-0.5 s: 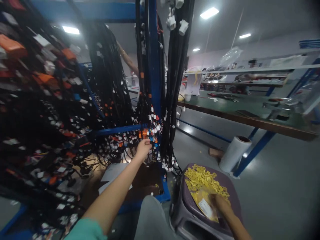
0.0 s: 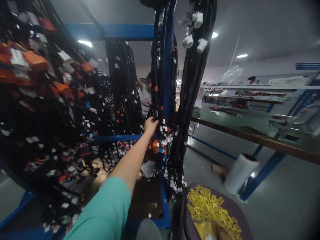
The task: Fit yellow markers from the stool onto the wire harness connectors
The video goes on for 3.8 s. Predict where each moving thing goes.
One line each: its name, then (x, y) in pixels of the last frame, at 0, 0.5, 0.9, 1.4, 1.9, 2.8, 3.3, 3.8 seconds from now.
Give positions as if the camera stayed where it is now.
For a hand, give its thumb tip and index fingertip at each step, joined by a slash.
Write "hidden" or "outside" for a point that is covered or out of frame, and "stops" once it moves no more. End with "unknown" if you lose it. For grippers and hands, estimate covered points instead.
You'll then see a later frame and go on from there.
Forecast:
black wire harness with orange, white and blue connectors: (157, 123) (141, 134) (137, 146) (133, 158) (136, 169) (157, 163) (166, 149) (171, 145)
left hand: (157, 122)/(156, 120) (138, 132)/(140, 130) (133, 154)/(151, 142) (135, 160)/(138, 154) outside/(143, 193) (162, 230)/(175, 235) (174, 199)/(178, 192) (186, 187)/(189, 184)

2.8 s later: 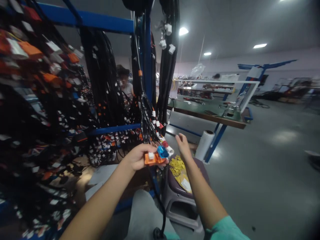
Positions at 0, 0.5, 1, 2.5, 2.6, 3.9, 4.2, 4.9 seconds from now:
black wire harness with orange, white and blue connectors: (150, 125) (155, 121) (157, 120) (156, 119) (155, 119) (153, 124) stops
small yellow plastic marker: hidden hidden hidden (178, 150) (178, 149) (167, 145) (168, 147) (166, 149)
left hand: (157, 151)/(163, 151) (161, 145)/(163, 142) (167, 140)/(169, 139) (165, 133)/(170, 133) (165, 133)/(169, 133) (168, 137)/(169, 136) stops
right hand: (176, 136)/(177, 133) (203, 161)/(204, 163) unknown

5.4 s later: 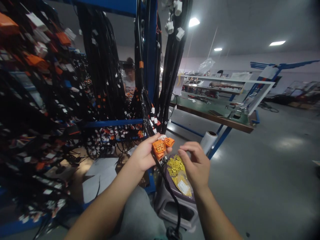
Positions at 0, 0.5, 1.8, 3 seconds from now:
left hand: (161, 135)/(167, 137) (155, 132)/(165, 133) (154, 134)/(164, 131) (155, 147)/(159, 139)
right hand: (177, 149)/(176, 148) (172, 145)/(170, 141) (162, 152)/(162, 151) (168, 145)/(166, 149)

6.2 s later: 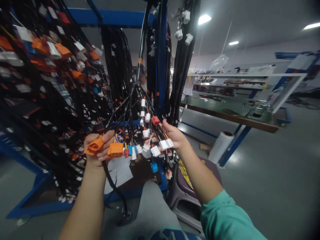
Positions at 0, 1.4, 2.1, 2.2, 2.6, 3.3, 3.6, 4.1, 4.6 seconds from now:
black wire harness with orange, white and blue connectors: (138, 120) (136, 122) (137, 122) (137, 122) (138, 123) (142, 122) stops
left hand: (99, 138)/(100, 140) (97, 139)/(98, 141) (99, 132)/(98, 142) (98, 133)/(98, 142) (104, 141)/(104, 144) (122, 139)/(124, 144) (122, 138)/(123, 144) (117, 139)/(119, 144) (121, 139)/(123, 144)
right hand: (161, 121)/(147, 126) (160, 139)/(152, 129) (159, 139)/(151, 131) (158, 140)/(151, 131) (157, 142)/(152, 133) (160, 142)/(157, 133) (162, 141)/(158, 133) (163, 141)/(159, 131) (164, 139)/(160, 131)

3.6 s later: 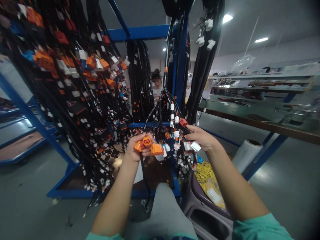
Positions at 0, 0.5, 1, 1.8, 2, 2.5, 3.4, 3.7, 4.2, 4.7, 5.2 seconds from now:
left hand: (147, 135)/(148, 140) (144, 135)/(146, 140) (147, 135)/(149, 140) (151, 145)/(155, 145) (143, 141)/(145, 144) (143, 142)/(150, 141) (148, 139)/(156, 129) (151, 138)/(158, 128) (151, 137)/(165, 136) (151, 142)/(162, 145) (155, 143)/(161, 141)
right hand: (183, 140)/(178, 133) (184, 140)/(180, 131) (186, 138)/(181, 131) (187, 140)/(180, 130) (187, 138)/(181, 128) (193, 136)/(188, 133) (190, 139)/(183, 138) (189, 139)/(182, 137) (184, 138)/(175, 130) unknown

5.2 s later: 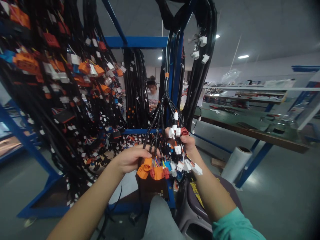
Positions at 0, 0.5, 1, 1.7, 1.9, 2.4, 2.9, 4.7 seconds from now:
black wire harness with orange, white and blue connectors: (166, 132) (167, 132) (168, 130) (166, 131) (166, 131) (165, 131) (167, 128) (176, 128)
left hand: (153, 159)/(159, 156) (154, 150)/(161, 150) (152, 155)/(158, 148) (154, 156)/(157, 151) (153, 157)/(158, 152) (157, 160)/(164, 149) (160, 150)/(160, 143) (179, 148)/(180, 146)
right hand: (179, 137)/(171, 134) (178, 139)/(172, 133) (180, 141)/(174, 134) (177, 141)/(174, 132) (177, 142)/(174, 131) (175, 146)/(176, 129) (224, 167)/(225, 163) unknown

